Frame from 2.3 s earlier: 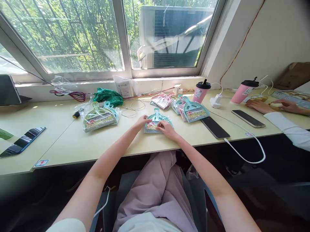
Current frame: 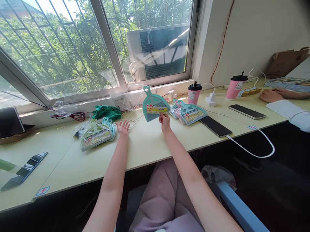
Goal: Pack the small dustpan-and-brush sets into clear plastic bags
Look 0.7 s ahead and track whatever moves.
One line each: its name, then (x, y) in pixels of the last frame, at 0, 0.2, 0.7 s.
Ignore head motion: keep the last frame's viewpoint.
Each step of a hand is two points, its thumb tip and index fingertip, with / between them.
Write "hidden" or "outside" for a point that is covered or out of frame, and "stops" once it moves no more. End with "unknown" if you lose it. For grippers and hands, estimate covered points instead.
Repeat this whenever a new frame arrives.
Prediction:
teal dustpan: (155, 106) (147, 115) (149, 111)
small teal brush: (155, 108) (148, 115) (149, 112)
colorful label card: (157, 110) (150, 116) (158, 115)
clear plastic bag: (129, 121) (128, 106) (129, 119)
left hand: (117, 122)/(121, 120) (126, 116)/(128, 116) (129, 121)/(116, 119)
right hand: (159, 110)/(162, 116) (153, 115)/(157, 118) (153, 113)/(157, 116)

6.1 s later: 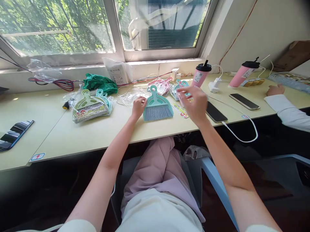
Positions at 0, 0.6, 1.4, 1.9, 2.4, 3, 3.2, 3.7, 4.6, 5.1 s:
teal dustpan: (157, 106) (153, 104) (140, 97) (151, 112) (149, 105) (149, 104) (149, 102) (151, 102) (148, 98) (148, 99)
small teal brush: (157, 108) (152, 106) (162, 104) (179, 114) (178, 114) (149, 104) (150, 103) (151, 103) (148, 100) (149, 100)
colorful label card: (182, 111) (182, 111) (182, 111) (182, 111) (182, 111) (182, 111) (182, 111) (182, 111) (179, 113) (180, 122)
left hand: (146, 100)/(148, 103) (143, 97)/(145, 99) (129, 93)/(131, 95) (143, 104)/(140, 107) (140, 98)/(139, 100) (142, 96)/(144, 98) (144, 98)/(145, 97) (145, 97)/(147, 99) (146, 99)/(141, 97) (145, 101)/(141, 97)

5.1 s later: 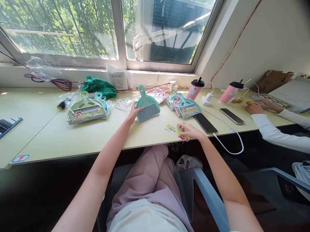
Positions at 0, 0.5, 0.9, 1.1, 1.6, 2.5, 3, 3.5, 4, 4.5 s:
teal dustpan: (147, 106) (144, 104) (140, 101) (136, 101) (143, 102) (143, 102) (144, 102) (153, 102) (144, 107) (146, 106)
small teal brush: (147, 108) (144, 105) (140, 102) (137, 102) (143, 102) (143, 102) (144, 102) (153, 102) (144, 107) (146, 106)
colorful label card: (175, 131) (171, 129) (155, 101) (153, 101) (148, 106) (149, 107) (150, 106) (157, 104) (149, 107) (151, 107)
clear plastic bag: (126, 104) (126, 104) (126, 104) (126, 104) (126, 104) (126, 104) (126, 104) (128, 104) (124, 103) (125, 96)
left hand: (143, 108)/(140, 104) (141, 106)/(136, 102) (138, 104)/(135, 102) (137, 103)/(134, 100) (143, 107)/(138, 100) (144, 111)/(140, 100) (143, 106)/(141, 99) (136, 113)/(136, 109) (122, 107)/(123, 107) (120, 102)/(122, 101)
right hand: (178, 137)/(176, 129) (172, 131)/(172, 124) (154, 100)/(153, 101) (150, 100)/(151, 102) (147, 105)/(151, 107) (149, 106)/(149, 106) (149, 105)/(150, 105) (157, 106)/(157, 105) (150, 108)/(150, 107) (150, 107)/(151, 107)

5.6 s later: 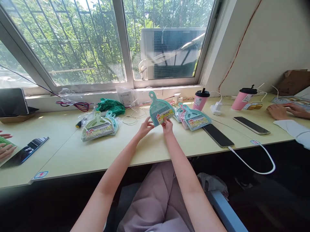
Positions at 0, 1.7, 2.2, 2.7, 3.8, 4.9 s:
teal dustpan: (160, 110) (154, 112) (154, 112) (155, 113) (165, 109) (156, 111)
small teal brush: (160, 111) (154, 113) (154, 112) (155, 113) (164, 110) (156, 111)
colorful label card: (164, 116) (157, 118) (155, 117) (158, 119) (166, 115) (161, 117)
clear plastic bag: (154, 118) (153, 113) (154, 113) (155, 114) (165, 110) (157, 112)
right hand: (163, 116)/(164, 116) (159, 117)/(158, 117) (159, 115)/(160, 114) (159, 117)/(162, 116) (169, 113)/(170, 111) (161, 115)/(162, 112)

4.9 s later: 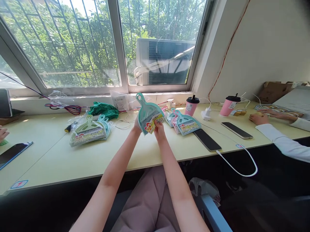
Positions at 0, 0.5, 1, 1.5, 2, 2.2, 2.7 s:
teal dustpan: (149, 116) (155, 113) (156, 114) stops
small teal brush: (149, 117) (155, 114) (156, 116) stops
colorful label card: (154, 122) (157, 122) (157, 122) (156, 124) (160, 124) stops
clear plastic bag: (150, 117) (156, 116) (156, 117) stops
left hand: (141, 108)/(150, 107) (154, 119)/(148, 110) (153, 122)/(146, 113) (154, 122)/(148, 113) (159, 122)/(159, 113) (162, 120)/(164, 117) (162, 123)/(167, 113)
right hand: (154, 120)/(155, 117) (159, 120)/(161, 117) (162, 122)/(162, 119) (165, 120)/(162, 119) stops

